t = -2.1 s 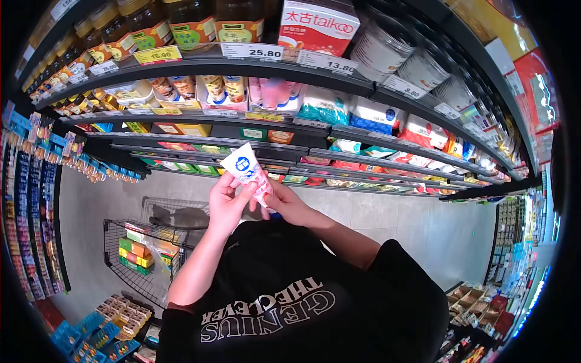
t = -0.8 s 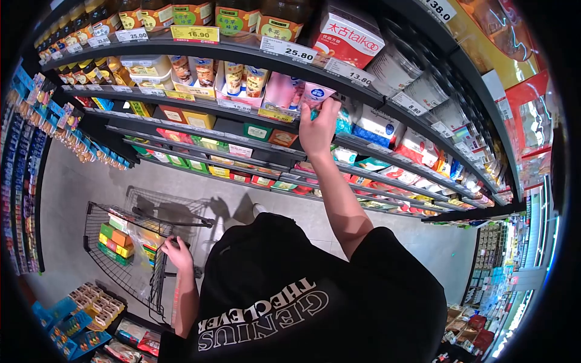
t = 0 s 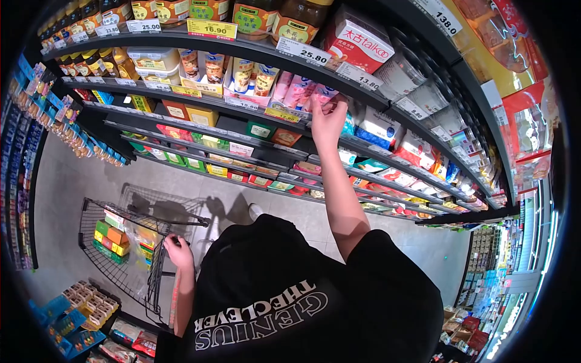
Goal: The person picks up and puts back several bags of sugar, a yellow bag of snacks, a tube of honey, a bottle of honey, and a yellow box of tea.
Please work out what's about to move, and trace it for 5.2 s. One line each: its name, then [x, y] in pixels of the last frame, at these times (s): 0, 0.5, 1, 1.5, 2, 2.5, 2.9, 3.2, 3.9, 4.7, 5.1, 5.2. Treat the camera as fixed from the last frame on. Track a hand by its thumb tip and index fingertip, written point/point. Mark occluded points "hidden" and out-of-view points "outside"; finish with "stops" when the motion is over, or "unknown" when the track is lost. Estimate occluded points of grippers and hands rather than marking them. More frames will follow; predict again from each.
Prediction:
wire shopping cart: [132, 248] [135, 247] [137, 253] [144, 263] [151, 273] [141, 276] [136, 270] [138, 262] stops
clear plastic bag of groceries: [143, 243] [143, 243] [143, 243] [143, 243] [143, 243] [143, 243] [143, 243] [143, 243] [143, 243] [152, 256] [167, 247] [167, 247]
left hand: [179, 237]/[174, 235] [178, 235]/[175, 234] [173, 257]/[163, 257] [200, 269]/[192, 271] outside outside [154, 290]/[155, 295] [184, 292]/[191, 298] [188, 290]/[191, 294] [187, 293]/[189, 297] stops
right hand: [312, 99]/[329, 99] [278, 158]/[279, 146] [231, 230]/[218, 220] [214, 260]/[193, 257] [219, 263]/[212, 261] [203, 265]/[197, 261] [188, 259]/[183, 256] [140, 252]/[136, 250] [130, 246]/[128, 231] [155, 257]/[156, 257] [156, 237]/[152, 230] [156, 237]/[151, 229]

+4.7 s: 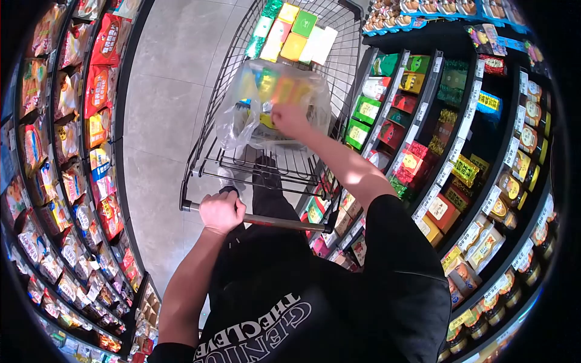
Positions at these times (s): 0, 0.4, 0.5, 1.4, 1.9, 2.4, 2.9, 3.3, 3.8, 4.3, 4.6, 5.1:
wire shopping cart: [275, 104] [273, 103] [274, 103] [276, 100] [273, 102] [281, 98] [282, 122] [282, 122] [287, 127] [295, 122] stops
yellow-orange tea box: [293, 47] [293, 47] [293, 47] [295, 42] [294, 45] [308, 89] [291, 279] [298, 306] [393, 294] [405, 275] [409, 272] [411, 259]
left hand: [237, 199]/[232, 203] [233, 197]/[226, 201] [233, 197]/[227, 202] [236, 199]/[230, 203] [237, 199]/[230, 204] [234, 199]/[230, 204] [241, 280]/[264, 245] [276, 296]/[290, 274] [244, 217]/[235, 205] stops
right hand: [276, 116]/[274, 114] [291, 94]/[299, 86] [291, 92]/[301, 83] [282, 48]/[304, 50] [279, 50]/[303, 54] [321, 97]/[337, 91] [327, 277]/[334, 259] [316, 319]/[320, 301] [383, 291]/[395, 298] [394, 272]/[408, 283] [399, 271]/[412, 279] [410, 264]/[411, 264]

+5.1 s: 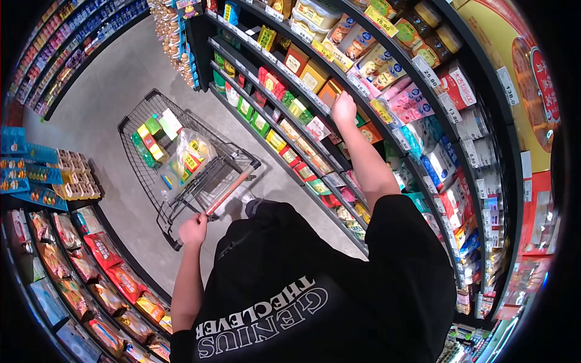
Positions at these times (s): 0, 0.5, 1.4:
left hand: [204, 213]/[201, 220] [205, 212]/[202, 218] [220, 207]/[222, 219]
right hand: [336, 95]/[341, 95] [323, 109]/[333, 91] [172, 143]/[169, 135]

